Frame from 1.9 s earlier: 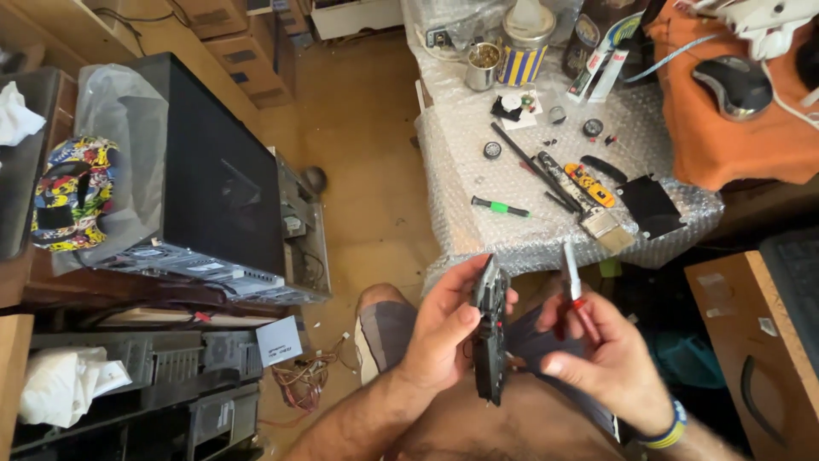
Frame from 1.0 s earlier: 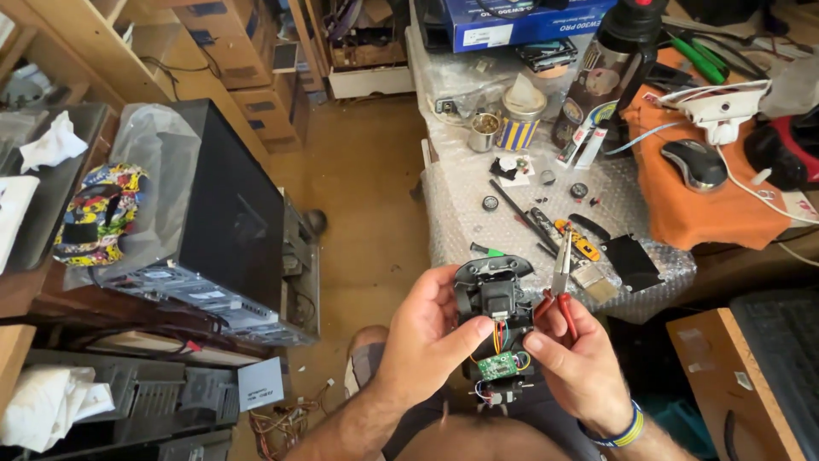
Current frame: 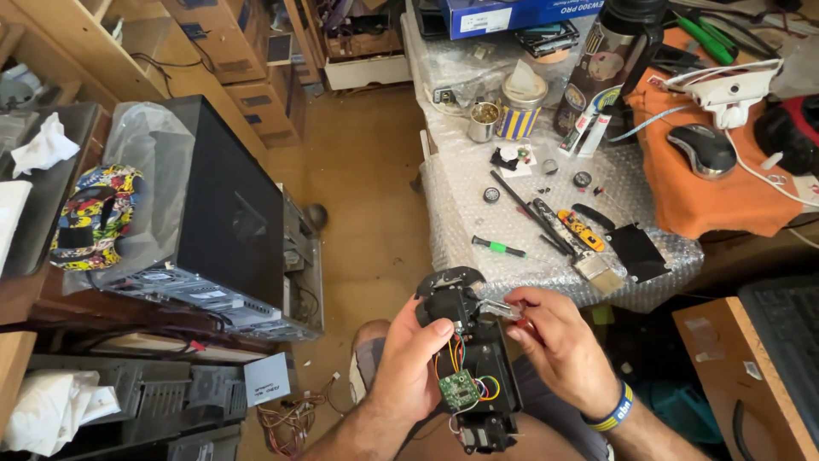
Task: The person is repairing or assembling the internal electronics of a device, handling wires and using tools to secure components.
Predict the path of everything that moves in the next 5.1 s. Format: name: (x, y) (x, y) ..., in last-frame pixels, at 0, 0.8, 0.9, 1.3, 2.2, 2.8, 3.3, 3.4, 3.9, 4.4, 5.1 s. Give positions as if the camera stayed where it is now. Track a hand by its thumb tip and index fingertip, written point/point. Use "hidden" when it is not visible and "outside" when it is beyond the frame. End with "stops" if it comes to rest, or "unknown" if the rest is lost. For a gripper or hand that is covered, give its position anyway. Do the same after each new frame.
black toy car chassis with circuit board: (468, 361) (471, 365) (470, 366) (467, 364) (471, 360) (471, 358) (466, 358) (467, 358) (465, 357) (468, 357) (483, 374)
red-handled needle-nose pliers: (514, 314) (518, 311) (517, 310) (507, 312) (513, 310) (510, 307) (506, 310) (506, 309) (505, 307) (506, 316) (520, 337)
left hand: (450, 323)/(456, 296) (452, 323)/(459, 309) (451, 324)/(458, 309) (449, 322)/(458, 302) (449, 319)/(458, 302) (446, 311)/(457, 299) (446, 308)/(460, 297) (445, 308)/(459, 300) (444, 309)/(458, 300) (446, 309)/(460, 300) (461, 349)/(464, 314)
right hand: (512, 332)/(517, 322) (518, 328)/(534, 324) (517, 328)/(531, 324) (507, 326)/(513, 315) (514, 327)/(521, 323) (510, 327)/(507, 323) (506, 329)/(502, 322) (506, 328)/(503, 323) (505, 325)/(503, 321) (509, 332)/(513, 327) (522, 351)/(531, 354)

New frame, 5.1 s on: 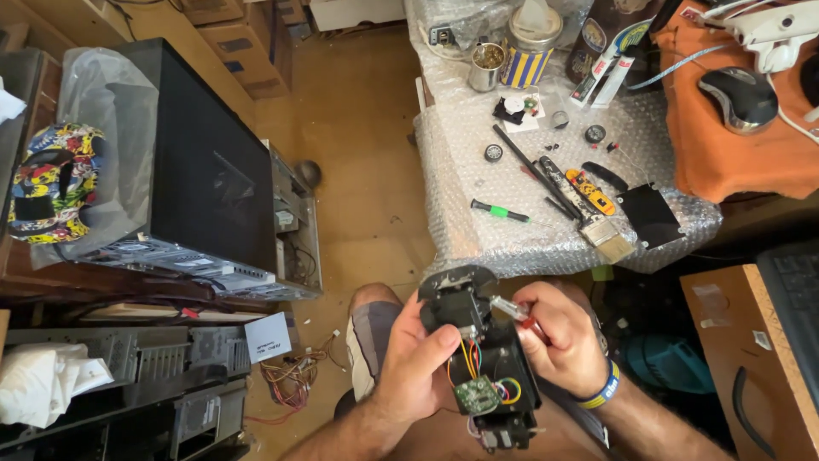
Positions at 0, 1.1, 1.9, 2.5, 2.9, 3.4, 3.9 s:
black toy car chassis with circuit board: (479, 357) (485, 353) (488, 350) (499, 343) (482, 375) (478, 385) (484, 383)
red-handled needle-nose pliers: (520, 314) (495, 306) (493, 302) (506, 300) (517, 351) stops
left hand: (455, 332)/(459, 291) (456, 315)/(454, 298) (465, 309)/(473, 288) (471, 316)/(469, 295) (447, 372)/(477, 335) (414, 262)/(420, 254) (494, 164)/(505, 150)
right hand: (522, 331)/(531, 330) (495, 352)/(501, 346) (501, 352)/(500, 330) (509, 334)/(505, 323) (524, 363)/(529, 359) (524, 370)/(526, 364) (529, 371)/(530, 362)

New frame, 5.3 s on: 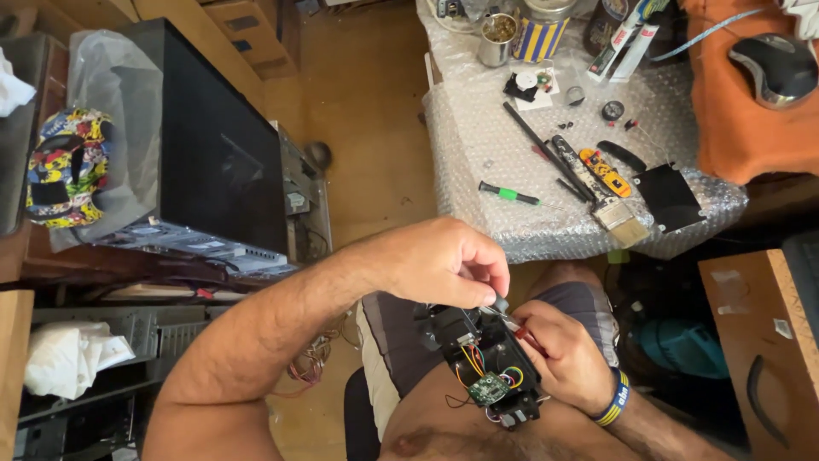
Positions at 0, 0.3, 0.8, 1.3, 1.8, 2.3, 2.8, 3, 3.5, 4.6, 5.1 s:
small black toy wheel: (499, 303) (492, 302) (483, 308) (488, 310) (490, 304) (486, 304) (487, 306) (482, 308) (478, 315) (489, 316) (491, 321)
left hand: (488, 298)/(502, 297) (479, 292)/(493, 299) (469, 300)/(486, 307) (477, 299)/(490, 305) (475, 292)/(490, 298) (473, 294)/(497, 304) (471, 295)/(488, 299) (471, 298)/(486, 304) (469, 301)/(491, 309) (438, 365)/(508, 302) (445, 378)/(512, 310)
right hand: (517, 336)/(529, 346) (517, 339)/(528, 348) (515, 342)/(528, 351) (515, 340)/(516, 343) (514, 337)/(510, 342) (512, 336)/(511, 346) (505, 348)/(508, 347) (500, 354)/(501, 346) (497, 368)/(490, 344) (505, 367)/(492, 348) (508, 369)/(502, 360)

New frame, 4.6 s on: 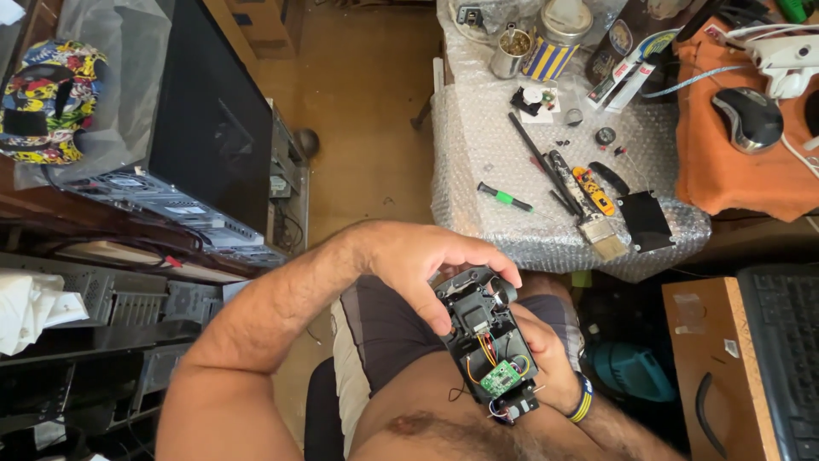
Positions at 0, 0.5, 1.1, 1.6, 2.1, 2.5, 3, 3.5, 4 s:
left hand: (445, 336)/(515, 285) (451, 349)/(520, 291) (437, 349)/(521, 281) (438, 350)/(520, 285) (468, 331)/(518, 286) (483, 328)/(520, 277) (478, 327)/(509, 282) (495, 294)/(507, 292) (485, 280)/(507, 289)

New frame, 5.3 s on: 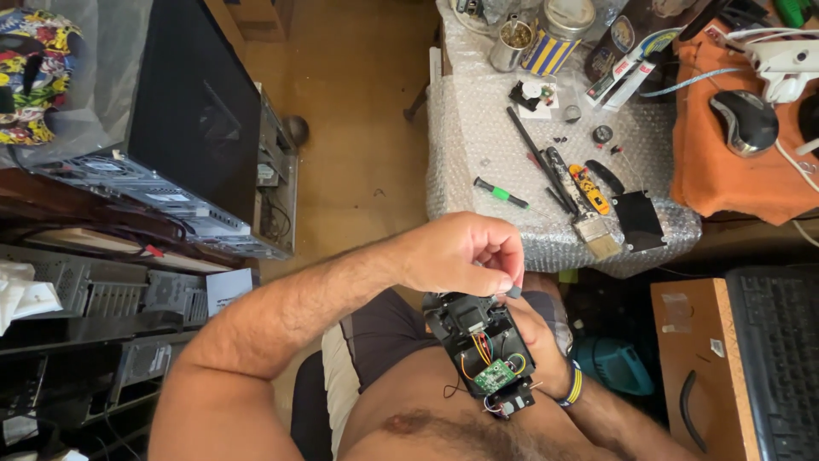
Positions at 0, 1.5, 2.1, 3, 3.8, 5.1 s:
black toy car chassis with circuit board: (481, 350) (470, 348) (470, 345) (482, 348) (486, 347) (495, 367)
small black toy wheel: (512, 291) (479, 293) (479, 292) hidden hidden (512, 323)
left hand: (506, 285)/(513, 285) (477, 279)/(476, 280) (475, 281)/(489, 288) (503, 283)/(488, 286) (488, 302)/(468, 294) (446, 409)/(515, 313)
right hand: (481, 338)/(480, 327) (470, 320)/(466, 322) (466, 328)/(465, 322) (461, 341)/(474, 341) (485, 355)/(489, 344) (485, 340)/(486, 341)

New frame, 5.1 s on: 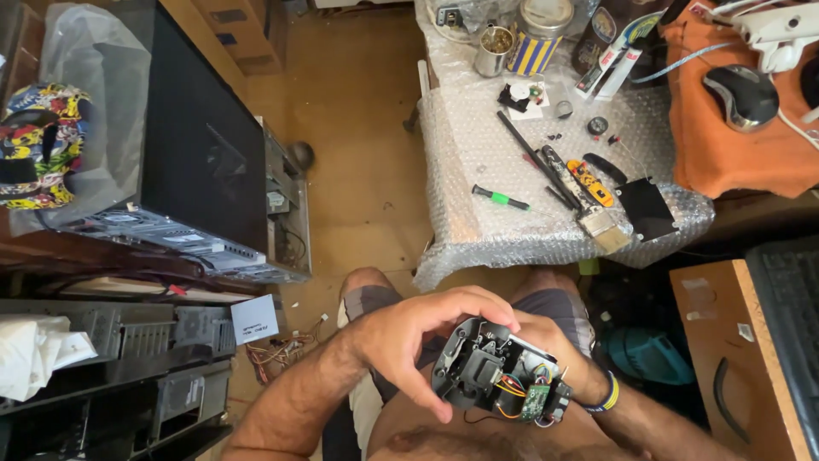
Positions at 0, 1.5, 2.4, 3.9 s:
black toy car chassis with circuit board: (499, 374) (500, 372) (510, 368) (512, 301)
small black toy wheel: (502, 332) (499, 324) (510, 316) (530, 248)
left hand: (444, 423)/(503, 321) (446, 406)/(505, 314) (469, 406)/(515, 300) (479, 288)/(477, 254)
right hand: (493, 346)/(494, 346) (500, 357)/(498, 344) (506, 363)/(502, 343) (556, 313)/(566, 330)

